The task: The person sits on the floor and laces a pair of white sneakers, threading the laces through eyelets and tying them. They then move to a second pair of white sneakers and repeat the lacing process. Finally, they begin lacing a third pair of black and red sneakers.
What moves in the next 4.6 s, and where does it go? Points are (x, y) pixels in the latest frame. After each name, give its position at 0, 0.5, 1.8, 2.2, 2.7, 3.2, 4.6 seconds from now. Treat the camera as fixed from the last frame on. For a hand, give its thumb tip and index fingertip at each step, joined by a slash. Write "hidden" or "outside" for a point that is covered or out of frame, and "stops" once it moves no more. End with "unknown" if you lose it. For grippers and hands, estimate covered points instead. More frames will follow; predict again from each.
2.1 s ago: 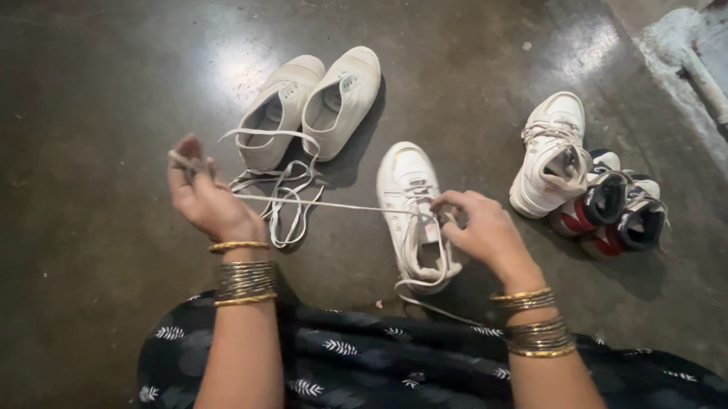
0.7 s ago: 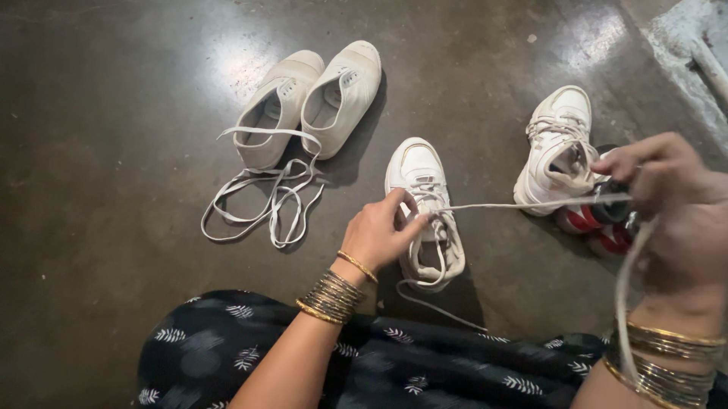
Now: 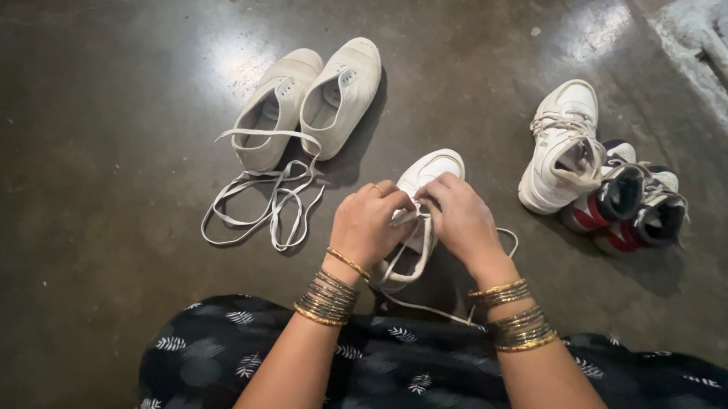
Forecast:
white leather sneaker: (419, 216) (419, 221) (421, 224) (418, 233) (422, 224) (433, 229) (436, 226)
off-white sneaker shoelace: (419, 214) (431, 210) (439, 213) (426, 224) (437, 213) (451, 218) (470, 208)
left hand: (412, 219)/(406, 206) (410, 226)/(408, 215) (414, 230)/(415, 219) (412, 232)/(414, 220) (414, 231)/(416, 219) (415, 230)/(419, 219) (424, 230)/(425, 220)
right hand: (421, 201)/(421, 194) (444, 191)/(441, 190) (460, 172)/(458, 169) (431, 203)/(431, 196) (455, 193)/(447, 173) (504, 163)/(506, 163) (645, 160)/(636, 159)

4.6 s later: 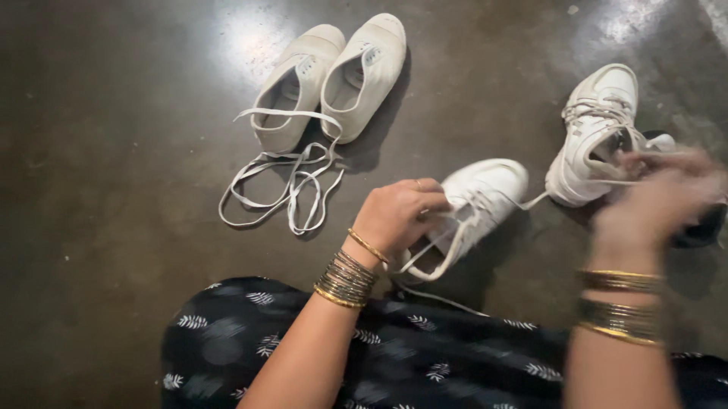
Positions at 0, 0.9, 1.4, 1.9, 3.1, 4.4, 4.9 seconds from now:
white leather sneaker: (461, 216) (444, 200) stops
off-white sneaker shoelace: (495, 199) (449, 191) (448, 188) (451, 187) (454, 187) (463, 183) (457, 185)
left hand: (447, 220)/(449, 210) (438, 200)/(438, 185) (395, 160)/(399, 162) (420, 185)/(425, 165) (442, 202)/(447, 173) (424, 191)/(440, 173) (433, 197)/(446, 179)
right hand: (693, 152)/(682, 151) (457, 179)/(463, 175) (495, 179)/(474, 161) (464, 192)/(465, 186) (465, 189)/(462, 182) (485, 175)/(493, 171) (461, 185)/(468, 184)

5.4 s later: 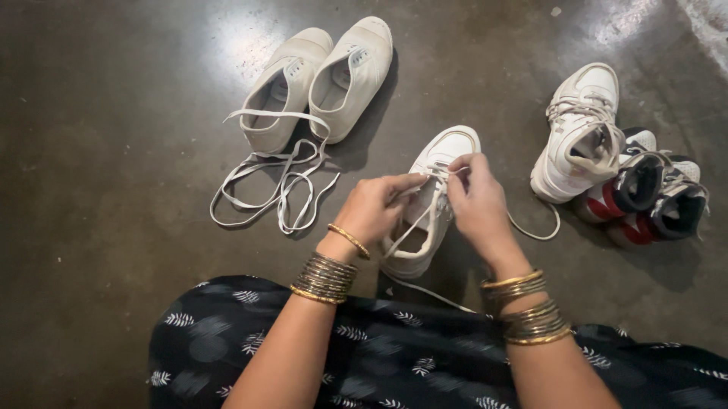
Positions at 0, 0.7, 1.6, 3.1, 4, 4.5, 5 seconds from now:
off-white sneaker shoelace: (441, 182) (439, 190) (443, 184) (472, 173) (459, 175) (450, 173) (456, 166)
left hand: (406, 197)/(422, 176) (409, 194)/(414, 178) (410, 194)/(417, 178) (405, 192)/(414, 176) (410, 193)/(417, 178) (405, 194)/(426, 171) (418, 182)/(421, 176)
right hand: (451, 177)/(456, 170) (442, 205)/(454, 199) (457, 189)/(466, 187) (536, 159)/(545, 159) (469, 191)/(479, 181) (463, 177)/(473, 163) (440, 180)/(443, 172)

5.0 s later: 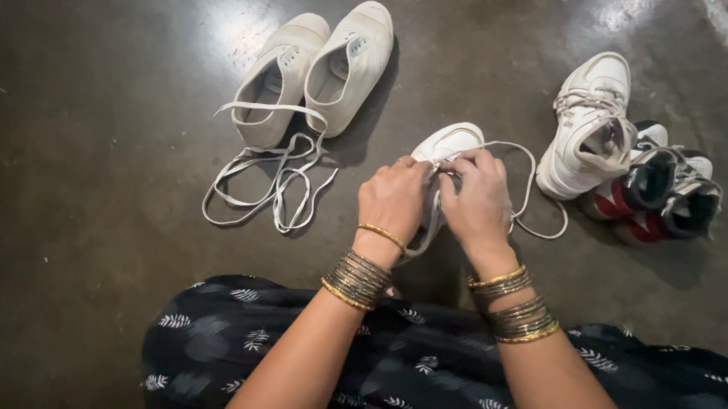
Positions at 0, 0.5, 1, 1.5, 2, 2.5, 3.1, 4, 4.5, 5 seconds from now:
off-white sneaker shoelace: (457, 161) (452, 158) (445, 169) (432, 176) (440, 158) (425, 158) (432, 157) (428, 163) (425, 189) (426, 168)
left hand: (419, 178)/(422, 172) (413, 172)/(415, 166) (417, 172)/(418, 169) (416, 173)/(417, 167) (417, 172)/(417, 166) (402, 161)/(400, 156) (416, 170)/(413, 164) (416, 170)/(414, 164) (410, 167)/(409, 161) (418, 169)/(414, 164)
right hand: (441, 176)/(444, 168) (429, 177)/(436, 170) (436, 190)/(445, 181) (435, 203)/(442, 193) (428, 177)/(434, 171) (417, 211)/(420, 199) (422, 181)/(426, 177) (426, 174)/(429, 170) (439, 258)/(433, 253) (427, 173)/(432, 168)

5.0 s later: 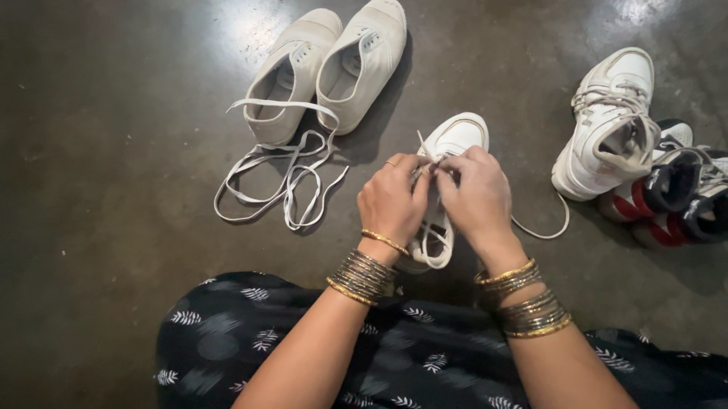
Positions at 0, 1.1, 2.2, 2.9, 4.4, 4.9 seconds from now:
off-white sneaker shoelace: (436, 168) (449, 181) (443, 179) (435, 173) (410, 171) (413, 172)
left hand: (428, 169)/(424, 164) (415, 174)/(421, 154) (435, 182)/(437, 178) (413, 170)/(414, 175) (326, 154)/(342, 162) (382, 164)/(380, 151)
right hand: (437, 173)/(441, 169) (452, 184)/(464, 152) (451, 183)/(462, 157) (452, 177)/(462, 158) (450, 180)/(460, 159) (445, 181)/(448, 166)

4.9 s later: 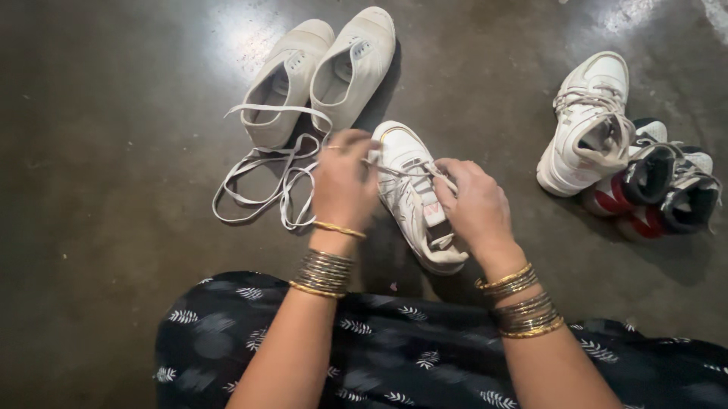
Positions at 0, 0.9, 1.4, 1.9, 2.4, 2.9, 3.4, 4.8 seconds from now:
white leather sneaker: (419, 198) (424, 193) (430, 194) (427, 200) (425, 201) (427, 202) (429, 206) (438, 203)
off-white sneaker shoelace: (404, 172) (391, 186) (411, 178) (429, 189) (435, 184) (434, 182) (433, 189) (456, 183)
left hand: (373, 165)/(371, 152) (319, 138)/(323, 139) (341, 143)/(334, 127) (412, 187)/(414, 180) (410, 184)/(418, 184) (414, 180)/(420, 173) (417, 192)/(415, 184) (412, 188)/(423, 184)
right hand: (436, 180)/(439, 165) (452, 173)/(456, 158) (458, 183)/(469, 151) (439, 172)/(445, 161) (452, 170)/(456, 166) (447, 171)/(449, 164) (445, 174)/(448, 171) (483, 153)/(487, 159)

